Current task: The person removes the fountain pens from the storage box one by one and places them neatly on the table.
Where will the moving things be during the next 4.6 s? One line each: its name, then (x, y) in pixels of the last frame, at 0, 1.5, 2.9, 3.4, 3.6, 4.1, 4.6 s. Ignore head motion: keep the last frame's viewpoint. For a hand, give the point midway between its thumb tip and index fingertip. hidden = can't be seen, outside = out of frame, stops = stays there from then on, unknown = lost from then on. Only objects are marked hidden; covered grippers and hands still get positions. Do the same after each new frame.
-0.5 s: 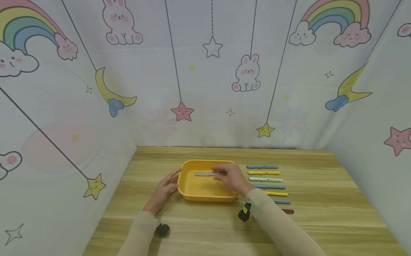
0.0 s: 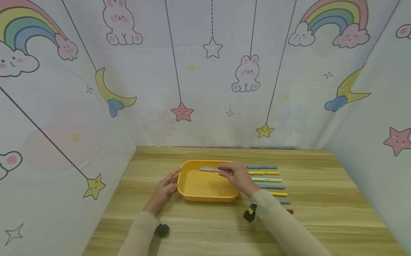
light lavender fountain pen: (215, 171) (244, 178) (273, 207) (275, 214) (275, 217) stops
right hand: (215, 170) (244, 176) (272, 203) (274, 211) (274, 214) (273, 217) (273, 217)

